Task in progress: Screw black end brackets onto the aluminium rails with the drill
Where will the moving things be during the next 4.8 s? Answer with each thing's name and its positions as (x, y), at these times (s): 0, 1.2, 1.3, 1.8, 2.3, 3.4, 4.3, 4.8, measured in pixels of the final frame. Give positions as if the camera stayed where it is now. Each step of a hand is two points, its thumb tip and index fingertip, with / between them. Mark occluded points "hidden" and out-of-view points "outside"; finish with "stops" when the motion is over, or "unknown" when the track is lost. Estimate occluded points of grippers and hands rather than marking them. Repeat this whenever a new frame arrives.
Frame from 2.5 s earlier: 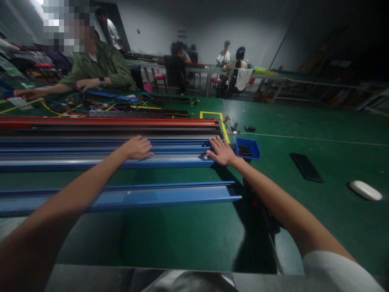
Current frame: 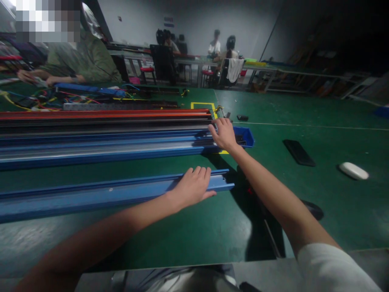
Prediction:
blue aluminium rail: (115, 195) (91, 181) (83, 181) (76, 183) (82, 182) (98, 179) (100, 180) (102, 181)
black end bracket: hidden hidden hidden hidden hidden (194, 160) (193, 171) (193, 171)
left hand: (216, 194)/(210, 175) (164, 181)/(173, 156) (163, 181)/(171, 156) (164, 181)/(173, 156) (165, 182)/(172, 159) (164, 183)/(170, 160) (192, 177)/(194, 161) (191, 180)/(194, 164)
right hand: (211, 125)/(212, 123) (238, 136)/(235, 134) (238, 135)/(235, 133) (241, 140)/(236, 138) (242, 138)/(237, 137) (199, 164)/(190, 165) (248, 138)/(246, 136) (246, 143)/(245, 138)

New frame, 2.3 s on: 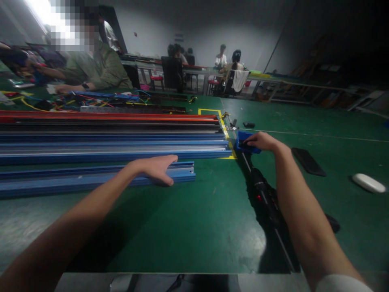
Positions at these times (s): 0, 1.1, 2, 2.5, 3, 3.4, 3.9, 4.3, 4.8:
blue aluminium rail: (94, 179) (107, 178) (111, 178) (112, 180) stops
black end bracket: hidden (204, 163) (203, 174) stops
left hand: (172, 184)/(179, 162) (171, 185)/(177, 163) (200, 180)/(201, 164) (199, 184)/(202, 168) stops
right hand: (249, 144)/(244, 143) (207, 168)/(198, 169) (255, 144)/(253, 143) (252, 149)/(252, 144) (254, 143)/(253, 143) (244, 140)/(241, 139) (249, 145)/(248, 147) (247, 143)/(246, 147) (246, 145)/(243, 145)

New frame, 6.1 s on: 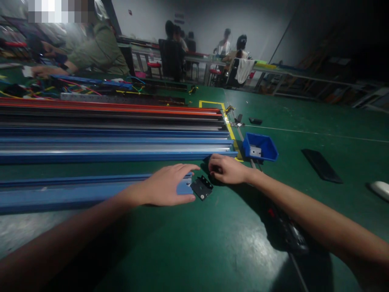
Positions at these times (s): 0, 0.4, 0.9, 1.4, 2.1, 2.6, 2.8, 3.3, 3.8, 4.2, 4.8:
blue aluminium rail: (96, 191) (92, 191) (94, 191) (91, 191) (92, 191) (90, 191) (84, 193) (85, 192) (66, 197) stops
black end bracket: (202, 188) (201, 187) (209, 180) (209, 180) (191, 183) (191, 183) (191, 184) (185, 187) (186, 191) stops
black cordless drill: (286, 225) (286, 225) (286, 225) (286, 225) (286, 225) (286, 225) (286, 225) (286, 225) (299, 232) (311, 239) hidden
small screw: hidden hidden hidden hidden hidden hidden hidden (213, 173) (213, 172) (212, 171) (198, 156)
left hand: (195, 198)/(199, 170) (195, 198)/(198, 171) (195, 196)/(191, 173) (195, 197)/(191, 176) (195, 196)/(194, 173) (195, 195)/(194, 178) (195, 194)/(194, 178) (186, 198)/(186, 177) (211, 177)/(205, 169) (212, 174)/(210, 174) (200, 155)/(201, 158)
right hand: (215, 174)/(211, 172) (209, 178)/(208, 174) (217, 181)/(218, 182) (219, 187)/(219, 184) (198, 207)/(203, 193) (207, 205)/(204, 199) (212, 189)/(203, 181) (320, 234)/(301, 199) unknown

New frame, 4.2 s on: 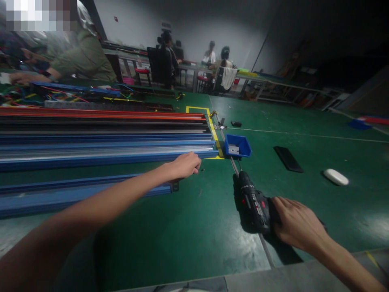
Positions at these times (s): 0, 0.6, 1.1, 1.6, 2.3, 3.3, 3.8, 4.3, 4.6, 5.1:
black cordless drill: (253, 203) (256, 228) hidden (208, 175) (221, 171) (209, 182) (210, 181) (212, 178) (220, 170) (220, 165)
small screw: (198, 169) (182, 155) (167, 153) (148, 151) (164, 153) hidden hidden hidden hidden (173, 160)
left hand: (198, 172)/(195, 171) (184, 154)/(185, 157) (158, 128)/(158, 133) (164, 151)/(161, 148) (168, 149)/(168, 149) (183, 171)/(179, 178) (187, 185)/(182, 183) (180, 161)/(182, 169) (174, 157)/(178, 152) (173, 162)/(174, 157)
right hand: (280, 219)/(275, 213) (286, 221)/(278, 210) (232, 201)/(221, 197) (217, 179)/(208, 191) (229, 178)/(215, 183) (227, 188)/(210, 198) (227, 187)/(210, 199) (228, 185)/(213, 193) (231, 175)/(219, 182) (230, 172)/(221, 178)

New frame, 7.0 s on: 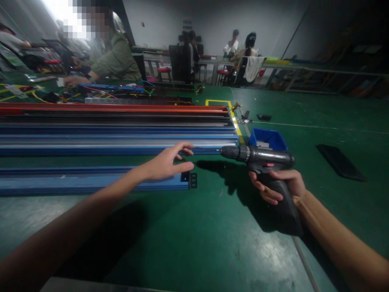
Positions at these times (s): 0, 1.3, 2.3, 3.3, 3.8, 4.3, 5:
blue aluminium rail: (94, 181) (95, 176) (87, 176) (91, 176) stops
black cordless drill: (263, 159) (264, 169) (257, 175) (254, 177) stops
small screw: (194, 148) (191, 163) (192, 180) stops
left hand: (191, 168)/(194, 148) (185, 174)/(188, 171) (186, 169)/(189, 171) stops
right hand: (268, 174)/(255, 177) (268, 186)/(256, 188) (268, 197)/(254, 196) (265, 199)/(249, 199) (266, 199)/(244, 198) (265, 201)/(250, 201) (259, 197)/(251, 202)

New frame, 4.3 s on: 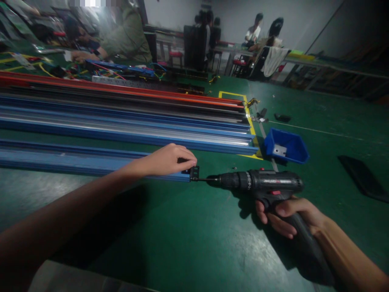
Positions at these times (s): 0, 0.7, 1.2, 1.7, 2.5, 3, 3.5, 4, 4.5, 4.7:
right hand: (279, 212)/(261, 210) (272, 206)/(263, 211) (271, 205)/(263, 214) (272, 205)/(267, 216) (272, 205)/(267, 215) (272, 205)/(267, 214) (271, 206)/(267, 213) (272, 206)/(264, 212) stops

